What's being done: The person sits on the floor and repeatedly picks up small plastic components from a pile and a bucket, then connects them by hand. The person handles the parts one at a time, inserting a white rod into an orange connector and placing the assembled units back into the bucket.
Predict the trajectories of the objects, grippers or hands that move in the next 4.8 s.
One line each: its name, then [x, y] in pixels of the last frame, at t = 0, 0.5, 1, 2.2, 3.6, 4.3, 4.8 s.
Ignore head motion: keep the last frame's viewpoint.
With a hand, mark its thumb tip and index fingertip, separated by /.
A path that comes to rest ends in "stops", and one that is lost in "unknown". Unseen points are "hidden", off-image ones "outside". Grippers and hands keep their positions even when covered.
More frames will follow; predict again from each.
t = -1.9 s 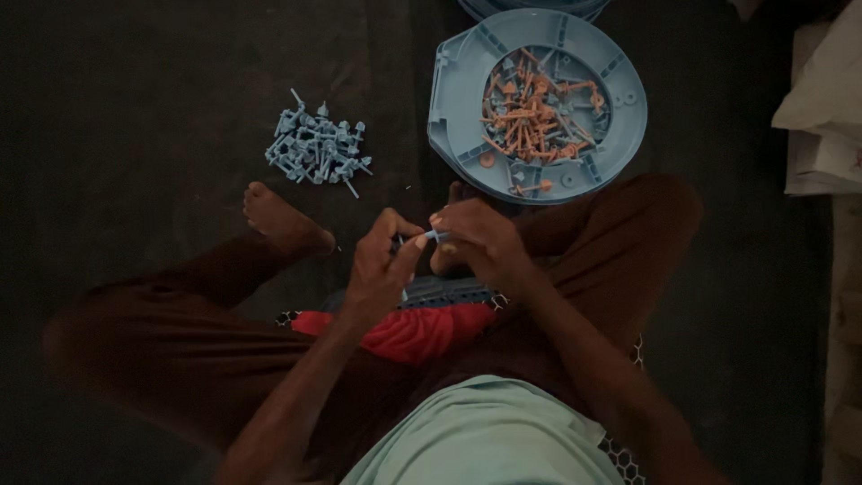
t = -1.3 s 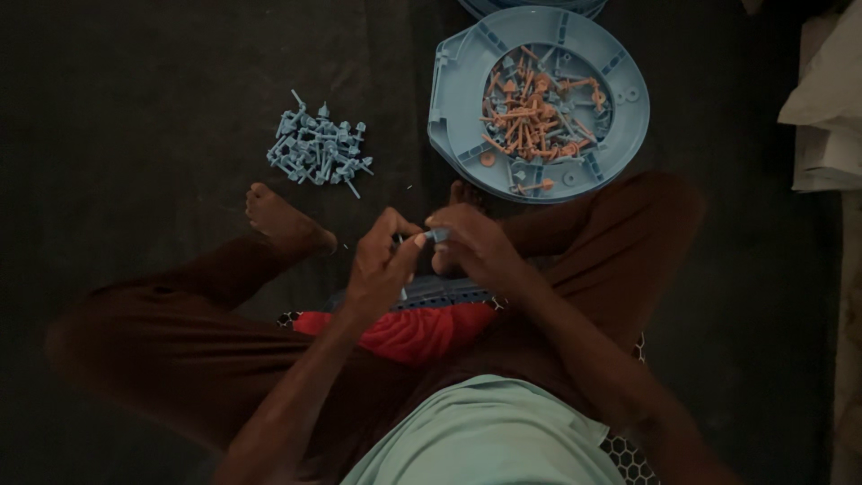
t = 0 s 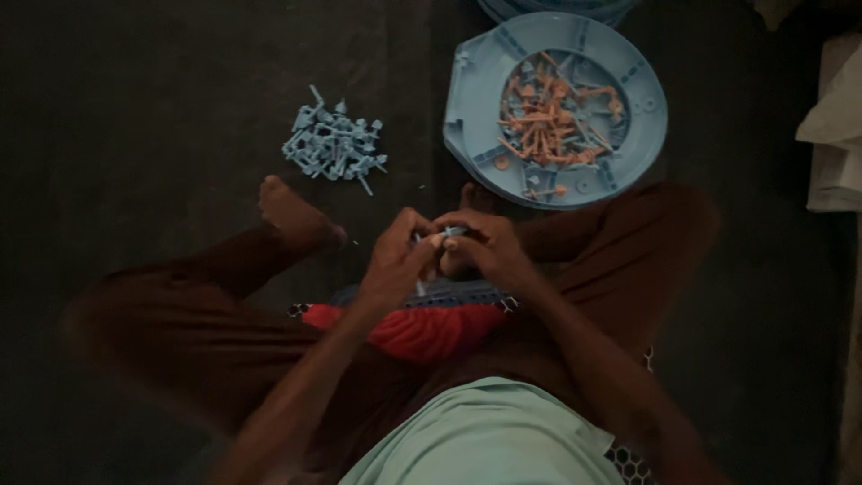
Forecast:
blue L-shaped bolt with nut: [436, 238] [437, 232] hidden [241, 108] stops
left hand: [437, 238]/[434, 236] [168, 71]/[175, 61] [170, 71]/[172, 60] [500, 177]/[501, 167] [376, 89]/[372, 75] [378, 85]/[370, 70] [381, 78]/[373, 67]
right hand: [453, 242]/[442, 224] [437, 228]/[438, 224] [432, 203]/[435, 182] [443, 260]/[447, 245] [579, 214]/[583, 215] [614, 165]/[621, 165] [611, 165]/[626, 160]

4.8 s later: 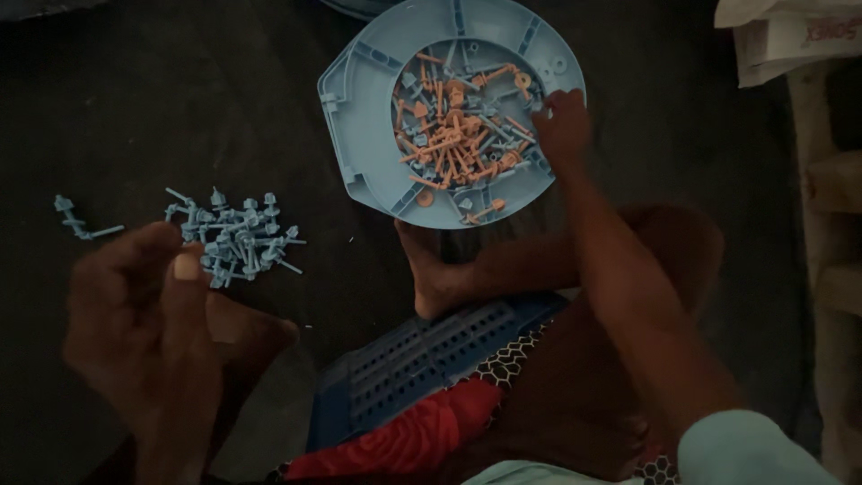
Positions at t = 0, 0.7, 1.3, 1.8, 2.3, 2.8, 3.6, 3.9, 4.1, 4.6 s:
blue L-shaped bolt: hidden hidden hidden hidden [499, 144] [329, 375] [300, 352] [299, 355] [308, 356] [347, 370]
blue plastic washer: hidden hidden hidden hidden hidden hidden [372, 315] [371, 313] [383, 302] [370, 293]
left hand: [179, 251]/[160, 239] [173, 273]/[150, 252] [166, 265]/[144, 244] [146, 285]/[116, 263] [267, 284]/[260, 263] [326, 381]/[327, 354] [293, 358]/[299, 338] [288, 359]/[297, 337] [308, 366]/[306, 345] [349, 385]/[339, 377]
right hand: [530, 116]/[545, 105] [507, 136]/[515, 132] [514, 132]/[517, 131] [517, 117]/[523, 113] [491, 153]/[495, 143] [398, 313]/[393, 325] [384, 320]/[360, 299] [382, 310]/[358, 295] [375, 296]/[363, 283] [378, 287]/[370, 287]

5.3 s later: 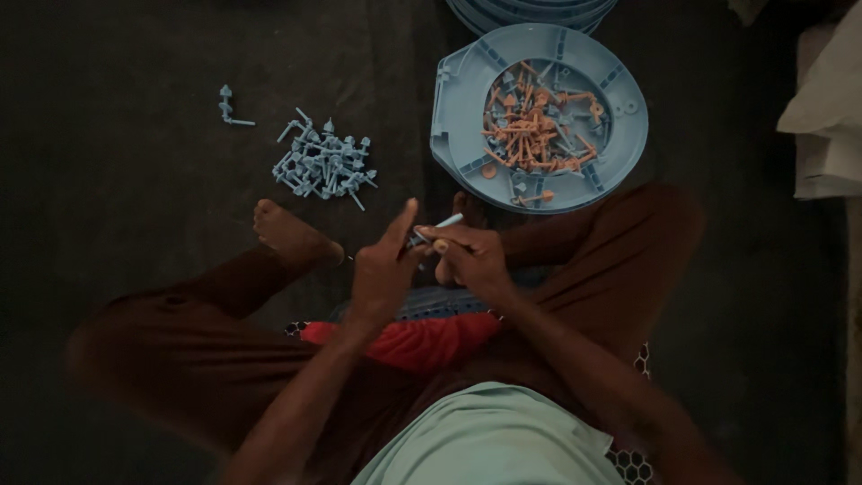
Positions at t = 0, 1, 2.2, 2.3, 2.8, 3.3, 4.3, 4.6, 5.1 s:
blue L-shaped bolt: [431, 233] [409, 226] [426, 236] [424, 232] [422, 232] [428, 239] [434, 252] [367, 217] hidden
blue plastic cone nut: hidden [463, 207] [454, 222] [453, 219] [448, 221] [451, 231] [452, 247] [382, 214] hidden
left hand: [426, 245]/[410, 203] [400, 230]/[401, 223] [416, 240]/[419, 236] [414, 238]/[415, 233] [410, 236]/[413, 230] [415, 240]/[420, 236] [420, 247]/[424, 248] [364, 212]/[367, 208] [318, 126]/[305, 98]
right hand: [438, 245]/[427, 230] [464, 217]/[459, 196] [501, 185]/[461, 221] [524, 185]/[464, 203] [517, 203]/[469, 159] [454, 228]/[454, 173] [459, 242]/[454, 255] [465, 226]/[464, 244] [475, 230]/[474, 230]

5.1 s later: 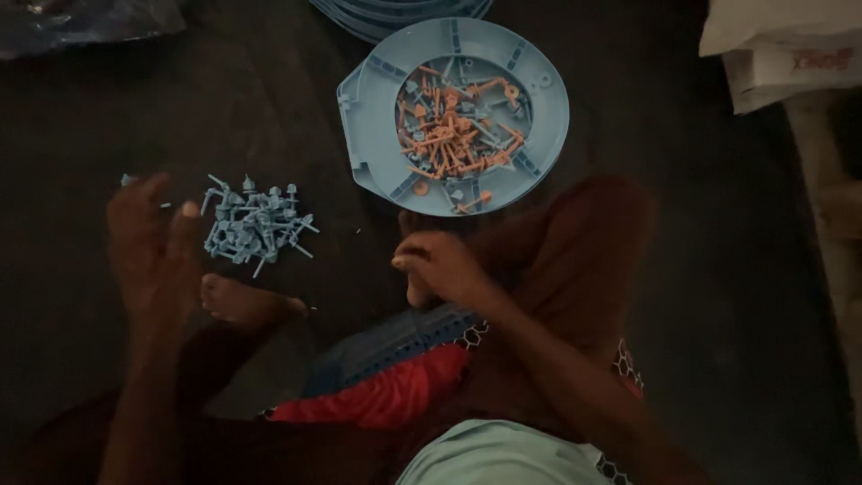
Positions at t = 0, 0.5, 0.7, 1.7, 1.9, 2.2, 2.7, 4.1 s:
blue L-shaped bolt: hidden hidden hidden hidden hidden hidden [473, 116] [230, 169]
left hand: [182, 214]/[157, 185] [182, 178]/[159, 155] [187, 180]/[165, 161] [201, 187]/[174, 159] [203, 180]/[172, 155] [209, 187]/[183, 157] [304, 183]/[289, 153] [228, 167]/[228, 154]
right hand: [402, 256]/[403, 253] [495, 143]/[492, 137] [498, 144]/[498, 140] [519, 116]/[528, 123] [487, 143]/[491, 149] [491, 137]/[495, 130] [467, 118]/[468, 130] [477, 123]/[481, 116]

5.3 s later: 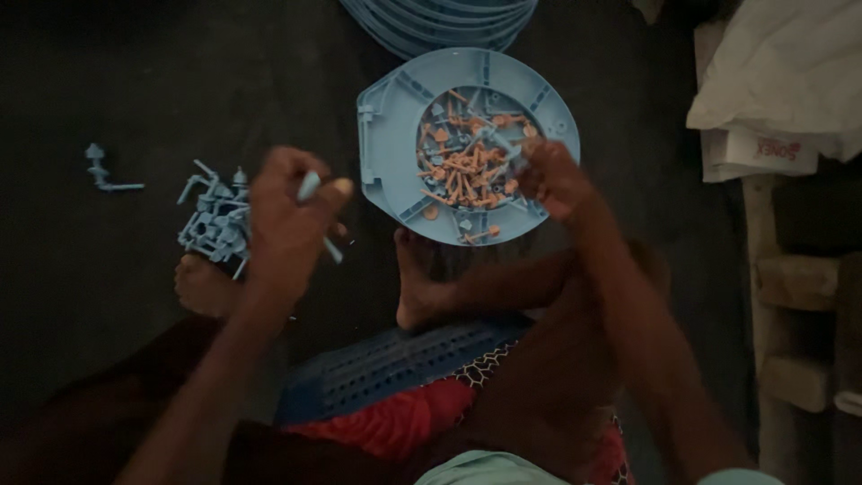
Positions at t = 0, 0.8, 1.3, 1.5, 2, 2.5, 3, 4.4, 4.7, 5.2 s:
blue L-shaped bolt: [311, 199] [39, 168] [92, 141] [115, 143] [121, 144] [134, 130] [139, 132] [116, 132] [137, 122] [159, 120]
blue L-shaped bolt with nut: [510, 148] [273, 218] [281, 151] stops
blue L-shaped bolt with nut: hidden hidden hidden hidden hidden hidden [485, 136] [299, 196] stops
left hand: [343, 186]/[328, 169] [32, 175]/[41, 162] [96, 141]/[101, 118] [117, 152]/[126, 122] [117, 144]/[132, 126] [127, 131]/[144, 114] [133, 130]/[149, 109] [114, 142]/[108, 137] [127, 134]/[122, 116] [157, 121]/[146, 117]
right hand: [525, 146]/[516, 158] [292, 220]/[301, 204] [509, 133]/[512, 129] [485, 144]/[484, 135] [489, 139]/[491, 133] [490, 147]/[474, 121] [504, 123]/[509, 140] [498, 170]/[487, 149] [532, 136]/[531, 128] [505, 148]/[512, 134]

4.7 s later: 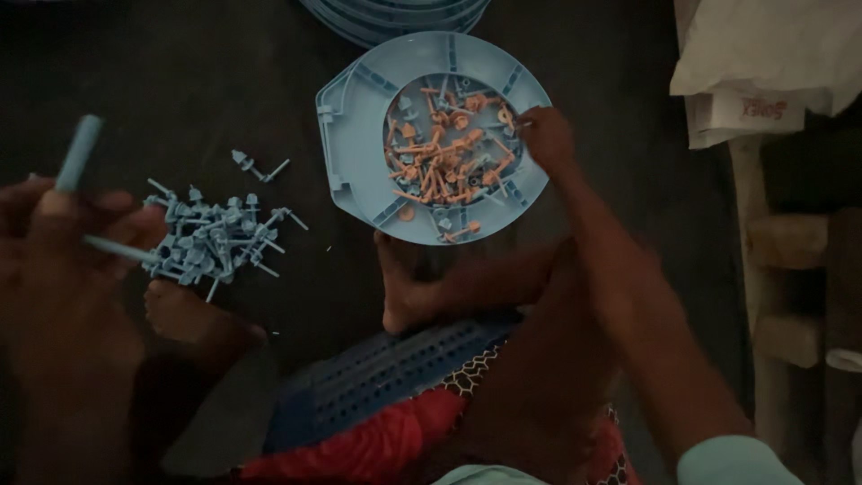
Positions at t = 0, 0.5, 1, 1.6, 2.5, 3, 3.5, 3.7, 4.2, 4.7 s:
blue L-shaped bolt: [71, 182] [97, 176] [260, 215] [386, 389] [353, 353] [358, 342] [365, 357] [338, 353] [354, 362] [357, 364]
blue plastic washer: hidden hidden [476, 152] [437, 327] [347, 355] [349, 347] hidden hidden hidden hidden
blue plastic cone nut: hidden hidden hidden [459, 284] [468, 343] [404, 321] [394, 301] [421, 288] [395, 329] [390, 329]
left hand: [59, 200]/[53, 176] [93, 180]/[83, 172] [239, 225]/[237, 220] [386, 406]/[370, 393] [338, 373]/[331, 328] [341, 357]/[352, 331] [364, 353]/[354, 348] [332, 357]/[331, 351] [347, 369]/[344, 366] [351, 376]/[343, 367]
right hand: [519, 128]/[517, 120] [491, 142]/[498, 127] [473, 165]/[488, 158] [471, 277]/[435, 289] [467, 365]/[454, 339] [409, 334]/[396, 316] [394, 314]/[398, 302] [426, 293]/[412, 290] [410, 332]/[394, 325] [404, 327]/[382, 314]

